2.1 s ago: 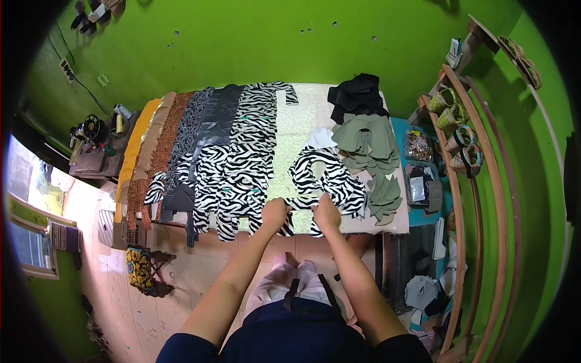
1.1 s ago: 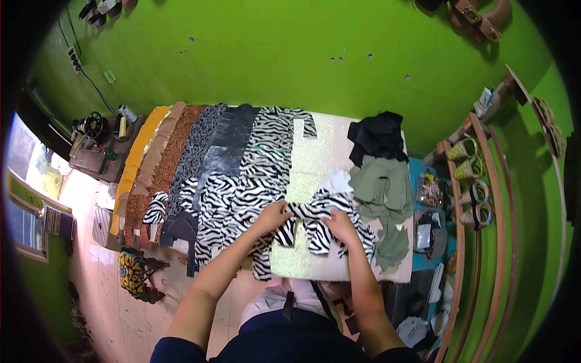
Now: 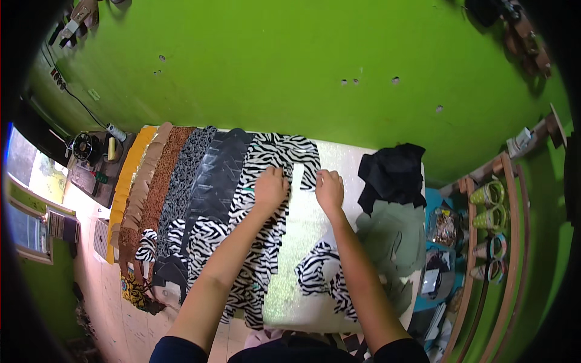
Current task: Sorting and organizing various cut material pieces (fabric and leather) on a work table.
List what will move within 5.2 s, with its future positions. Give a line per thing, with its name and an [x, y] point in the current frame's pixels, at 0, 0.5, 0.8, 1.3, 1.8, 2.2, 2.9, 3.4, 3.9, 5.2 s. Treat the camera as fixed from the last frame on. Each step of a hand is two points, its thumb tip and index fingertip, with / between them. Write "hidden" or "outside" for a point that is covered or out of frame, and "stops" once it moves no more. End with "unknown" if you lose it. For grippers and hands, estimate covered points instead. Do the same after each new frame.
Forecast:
zebra-print U-shaped fabric piece: [320, 253] [324, 251] [321, 265] [301, 309] [306, 331] stops
zebra-print U-shaped fabric piece: hidden hidden hidden [358, 305] [358, 305] [359, 309] [355, 316] [355, 324] [357, 323] [311, 304]
left hand: [285, 179]/[280, 174] [317, 266]/[312, 246] [316, 271]/[312, 249] [293, 286]/[293, 281] [323, 301]/[322, 295] [350, 307]/[350, 294] [353, 302]/[349, 294] [354, 307]/[346, 296] [356, 315]/[347, 305] [300, 295]/[296, 280]
right hand: [320, 178]/[320, 174] [334, 255]/[331, 246] [335, 260]/[332, 253] [314, 290]/[314, 283] [360, 294]/[373, 286] [361, 291]/[370, 284] [356, 294]/[354, 286] [359, 299]/[357, 301] [359, 297]/[356, 302] [324, 285]/[324, 288]

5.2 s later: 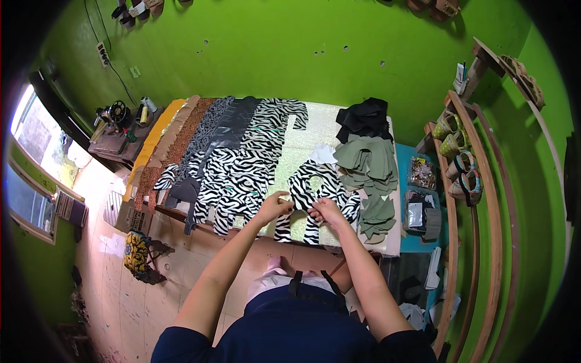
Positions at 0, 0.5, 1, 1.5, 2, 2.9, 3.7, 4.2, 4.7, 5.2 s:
zebra-print U-shaped fabric piece: [283, 225] [283, 225] [297, 205] [296, 208] [291, 118] hidden hidden hidden hidden hidden
zebra-print U-shaped fabric piece: [300, 206] [300, 213] [301, 212] [298, 218] [294, 140] [296, 118] stops
zebra-print U-shaped fabric piece: hidden hidden hidden hidden hidden [307, 176] [313, 165] [301, 211] [296, 214] [296, 214]
left hand: [292, 202]/[289, 195] [288, 216]/[285, 213] [289, 218]/[290, 208] [286, 220]/[284, 217] [281, 145]/[276, 137] [296, 157]/[294, 152] [308, 179]/[308, 165] [297, 220]/[295, 207] [333, 218]/[331, 210] [340, 200]/[341, 209]
right hand: [313, 202]/[313, 206] [311, 218]/[317, 220] [312, 219]/[315, 208] [310, 221]/[317, 218] [307, 147]/[312, 148] [310, 149]/[308, 145] [319, 177]/[319, 168] [304, 217]/[304, 210] [340, 213]/[349, 207] [368, 204]/[367, 200]

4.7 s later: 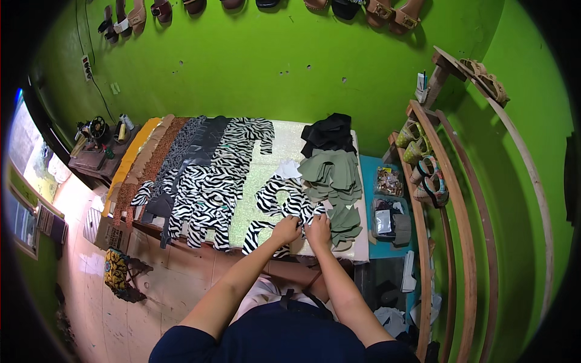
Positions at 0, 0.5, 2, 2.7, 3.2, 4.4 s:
zebra-print U-shaped fabric piece: [261, 226] [261, 226] [261, 226] [263, 207] [252, 134] hidden
zebra-print U-shaped fabric piece: [307, 216] [315, 222] [270, 230] [266, 212] [254, 141] [261, 141]
left hand: [300, 229]/[298, 222] [305, 212]/[307, 220] [259, 236]/[258, 226] [258, 219]/[256, 213] [245, 148]/[243, 141] [264, 193]/[268, 182]
right hand: [306, 224]/[315, 218] [332, 214]/[330, 210] [279, 235]/[285, 228] [277, 217]/[282, 214] [265, 146]/[267, 140] [271, 196]/[274, 185]

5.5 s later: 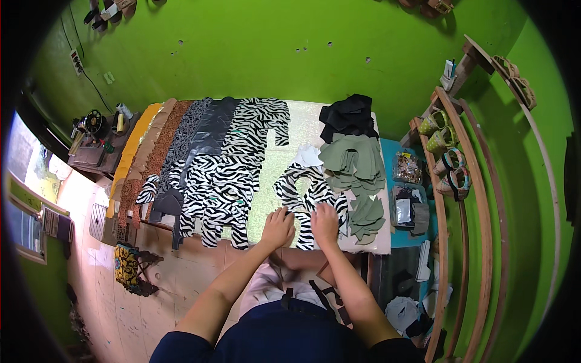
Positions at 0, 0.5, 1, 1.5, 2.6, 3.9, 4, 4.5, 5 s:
zebra-print U-shaped fabric piece: [300, 216] [282, 214] [282, 214] [282, 214] [282, 214] [282, 214] [290, 220] [276, 181] [267, 131]
zebra-print U-shaped fabric piece: [334, 201] [332, 216] [327, 211] [325, 215] [304, 216] [291, 217] [290, 220] [276, 180] [267, 131]
left hand: [295, 227]/[293, 213] [329, 218]/[328, 211] [324, 205]/[323, 199] [322, 208]/[323, 206] [297, 213]/[305, 205] [279, 222]/[283, 211] [279, 222]/[282, 213] [265, 186]/[261, 175] [257, 142]/[255, 134]
right hand: [314, 213]/[319, 205] [332, 210]/[346, 201] [325, 211]/[326, 204] [325, 213]/[326, 210] [310, 219]/[308, 214] [304, 223]/[304, 216] [303, 225]/[303, 220] [290, 191]/[294, 182] [281, 140]/[282, 135]

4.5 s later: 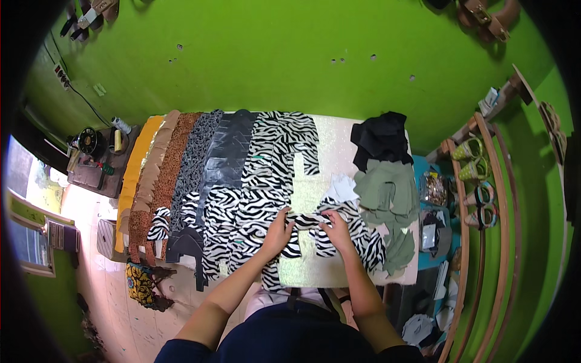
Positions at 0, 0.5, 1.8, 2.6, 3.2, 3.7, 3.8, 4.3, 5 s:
zebra-print U-shaped fabric piece: [307, 221] [292, 158] hidden hidden hidden hidden hidden hidden hidden
zebra-print U-shaped fabric piece: [307, 220] [292, 161] [300, 154] stops
zebra-print U-shaped fabric piece: hidden [319, 220] [334, 212] [317, 253] [319, 260] stops
zebra-print U-shaped fabric piece: hidden hidden hidden [366, 254] [366, 254] [363, 253] [356, 254] [322, 254] [315, 249]
left hand: [294, 224]/[288, 210] [279, 169]/[276, 159] [322, 222]/[314, 209] [300, 258]/[292, 247] [341, 258]/[339, 250] [350, 250]/[338, 237] [342, 250]/[332, 238] [303, 246]/[301, 242] [299, 247]/[295, 244]
right hand: [319, 224]/[322, 214] [305, 164]/[306, 158] [345, 218]/[356, 201] [328, 257]/[331, 247] [357, 250]/[373, 235] [363, 244]/[366, 233] [357, 245]/[359, 234] [329, 245]/[332, 241] [326, 247]/[332, 241]

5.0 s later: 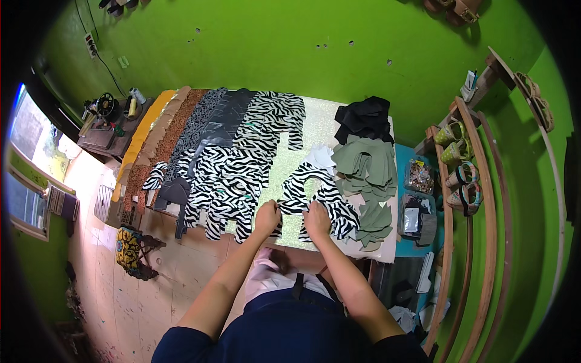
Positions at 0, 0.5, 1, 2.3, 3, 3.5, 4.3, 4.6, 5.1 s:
zebra-print U-shaped fabric piece: [291, 209] [291, 209] [293, 208] [280, 120] hidden hidden hidden hidden hidden
zebra-print U-shaped fabric piece: [291, 208] [288, 207] [293, 205] [286, 142] [292, 140] stops
left hand: [279, 209]/[276, 206] [279, 211]/[275, 200] [280, 207]/[282, 197] [280, 145]/[267, 124] [279, 141]/[272, 121] [279, 137]/[274, 118] [277, 116]/[272, 105] stops
right hand: [305, 213]/[312, 207] [295, 227]/[298, 213] [304, 225]/[306, 212] [289, 145]/[303, 124] [293, 145]/[301, 129] [293, 142]/[303, 129] [305, 120]/[317, 114] [303, 120]/[305, 121] [303, 118]/[310, 111]

